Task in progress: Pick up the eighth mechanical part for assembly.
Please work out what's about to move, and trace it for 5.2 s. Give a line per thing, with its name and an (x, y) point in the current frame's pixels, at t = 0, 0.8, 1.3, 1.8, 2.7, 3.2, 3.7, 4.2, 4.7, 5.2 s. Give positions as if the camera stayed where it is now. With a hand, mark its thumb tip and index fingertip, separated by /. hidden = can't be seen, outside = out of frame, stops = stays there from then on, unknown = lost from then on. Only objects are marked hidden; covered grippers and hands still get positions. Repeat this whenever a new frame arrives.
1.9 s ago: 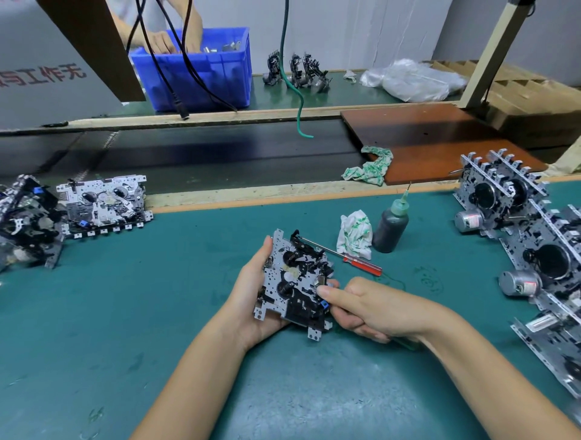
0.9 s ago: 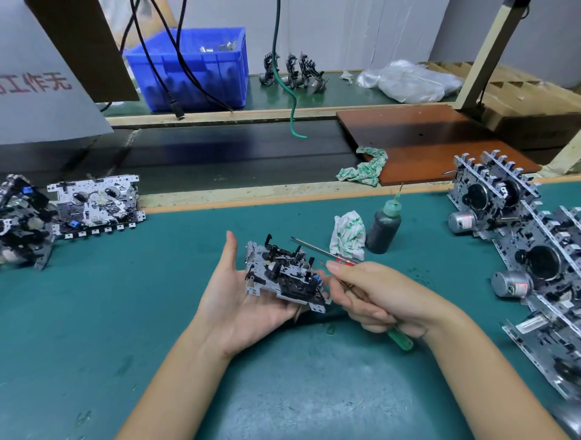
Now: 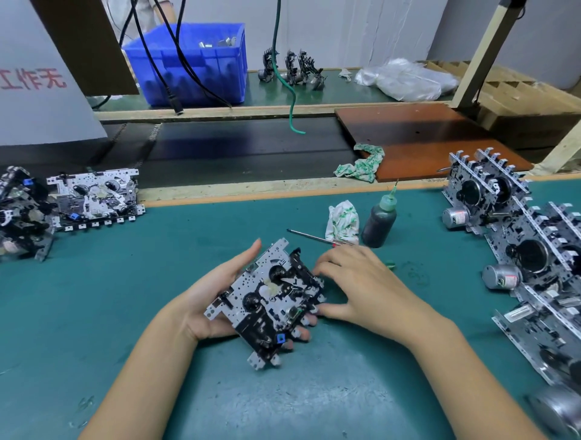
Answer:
metal cassette mechanism with motor: (268, 302) (305, 303) (307, 300) (309, 303) (304, 304) (311, 309) (309, 306) (309, 304) (314, 306) (311, 315)
left hand: (268, 242)/(304, 279) (308, 350)/(252, 350) (307, 346)/(250, 349) (299, 357)/(257, 352) (301, 340)/(243, 351) (312, 385)/(257, 361) (289, 349)/(236, 360) (307, 347)/(252, 356) (312, 383)/(256, 355) (293, 329)/(244, 353)
right hand: (305, 306)/(300, 268) (331, 331)/(365, 322) (328, 332)/(368, 326) (329, 337)/(371, 326) (326, 356)/(371, 334) (325, 345)/(374, 332) (330, 357)/(378, 337) (329, 354)/(375, 339) (333, 347)/(378, 335) (337, 333)/(380, 347)

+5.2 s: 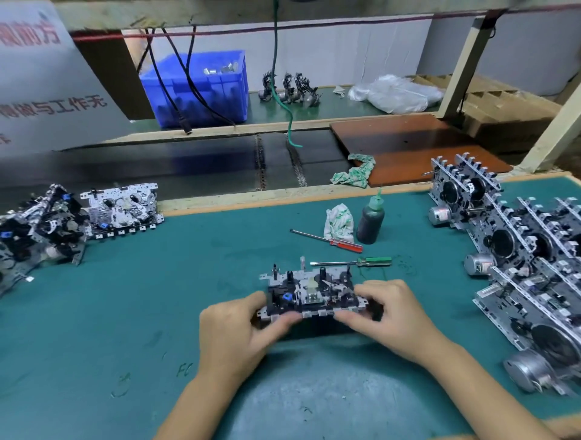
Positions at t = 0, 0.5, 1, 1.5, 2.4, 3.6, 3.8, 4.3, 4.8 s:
metal cassette mechanism with motor: (311, 295) (294, 299) (300, 299) (302, 296) (304, 298) (309, 299) (308, 298) stops
left hand: (296, 301)/(256, 329) (242, 258)/(228, 307) (295, 268)/(294, 264) (297, 273)/(302, 269) (296, 271)/(310, 272) (297, 271)/(312, 268) (296, 272)/(312, 267) (295, 271)/(311, 268) (294, 276)/(307, 265)
right hand: (333, 309)/(371, 321) (317, 256)/(348, 317) (324, 248)/(339, 277) (311, 301)/(312, 275) (303, 298)/(305, 274) (305, 300)/(305, 273) (305, 299)/(306, 273) (333, 301)/(345, 295) (323, 297)/(330, 281)

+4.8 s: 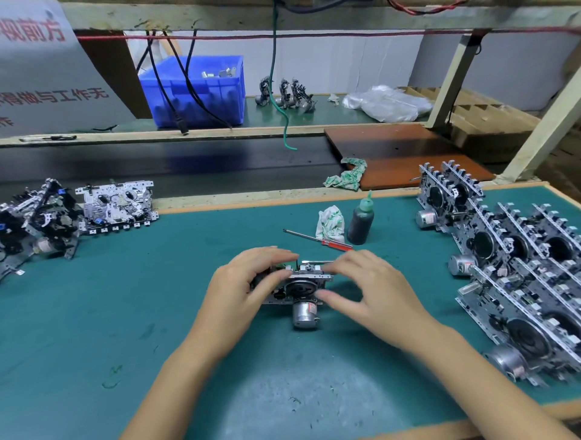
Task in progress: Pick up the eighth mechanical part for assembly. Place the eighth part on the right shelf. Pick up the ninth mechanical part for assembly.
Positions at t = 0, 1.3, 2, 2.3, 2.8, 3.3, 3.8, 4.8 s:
metal cassette mechanism with motor: (295, 289) outside outside outside hidden hidden hidden hidden
metal cassette mechanism with motor: hidden hidden hidden hidden hidden outside outside (278, 285)
left hand: (286, 271)/(299, 260) outside outside (538, 254)/(524, 244) (115, 319)/(118, 313) outside outside (288, 336)/(282, 253)
right hand: (313, 292)/(320, 277) outside outside (552, 249)/(572, 248) (139, 316)/(150, 303) outside outside (297, 314)/(300, 296)

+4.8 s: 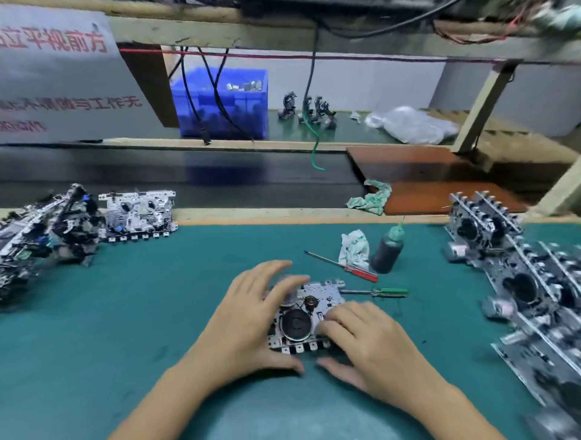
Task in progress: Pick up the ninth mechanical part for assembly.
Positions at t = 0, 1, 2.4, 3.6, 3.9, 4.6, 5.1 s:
metal cassette mechanism with motor: (301, 316) (317, 317) (303, 301) (295, 305) (296, 304) (298, 306) (297, 300)
green-handled screwdriver: (372, 292) (372, 292) (372, 292) (380, 356) (382, 358) (391, 356) (388, 344)
left hand: (310, 374)/(307, 280) (317, 368)/(305, 284) (263, 250)/(336, 275) (265, 262)/(320, 286) (266, 267)/(319, 285) (271, 268)/(318, 286) (259, 260)/(318, 283)
right hand: (319, 349)/(324, 328) (355, 304)/(352, 298) (318, 330)/(292, 328) (319, 309)/(338, 341) (318, 309)/(350, 345) (317, 311)/(361, 338) (338, 284)/(364, 323)

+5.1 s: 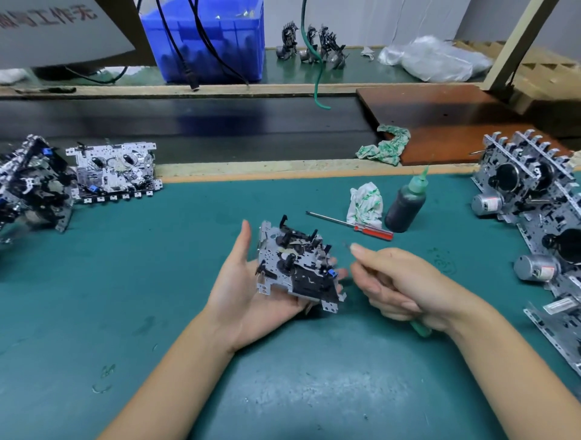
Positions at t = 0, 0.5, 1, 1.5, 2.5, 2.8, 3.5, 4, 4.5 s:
metal cassette mechanism with motor: (298, 265) (288, 274) (292, 277) (290, 273) (289, 275) (288, 274) (291, 267) (301, 290) (310, 329)
green-handled screwdriver: (410, 320) (401, 304) (391, 287) stops
dark squeeze bottle with green nozzle: (407, 205) (407, 205) (407, 205) (416, 196) (391, 227) (389, 228) (405, 215) (418, 217) (417, 221)
left hand: (253, 220)/(323, 245) (244, 212)/(329, 251) (276, 235)/(328, 254) (274, 237)/(323, 255) (266, 225)/(325, 253) (267, 225)/(325, 252) (235, 219)/(319, 247) (277, 227)/(350, 270) (295, 244)/(339, 307)
right hand: (347, 246)/(377, 291) (362, 233)/(361, 277) (390, 215)/(428, 191) (412, 194)/(406, 186) (392, 205)/(391, 230) (390, 206)/(386, 228) (383, 216)/(407, 195) (399, 217)/(433, 189) (359, 337)/(354, 306)

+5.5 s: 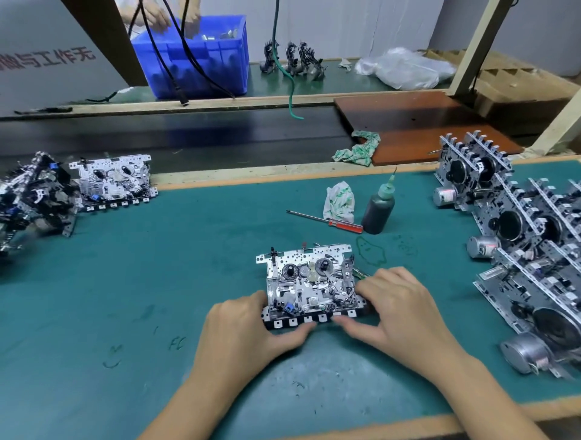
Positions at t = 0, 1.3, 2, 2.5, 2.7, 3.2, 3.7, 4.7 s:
metal cassette mechanism with motor: (310, 285) (314, 293) (314, 295) (315, 292) (318, 297) (312, 295) (316, 301) (308, 310)
left hand: (319, 334)/(271, 327) (308, 353)/(262, 335) (309, 346)/(259, 335) (316, 349)/(272, 323) (319, 352)/(267, 341) (308, 332)/(259, 337) (317, 358)/(265, 348) (257, 283)/(226, 330)
right hand: (334, 310)/(368, 309) (334, 326)/(373, 320) (336, 326)/(376, 328) (332, 326)/(373, 326) (332, 324)/(376, 322) (328, 343)/(374, 330) (334, 329)/(369, 315) (336, 268)/(373, 322)

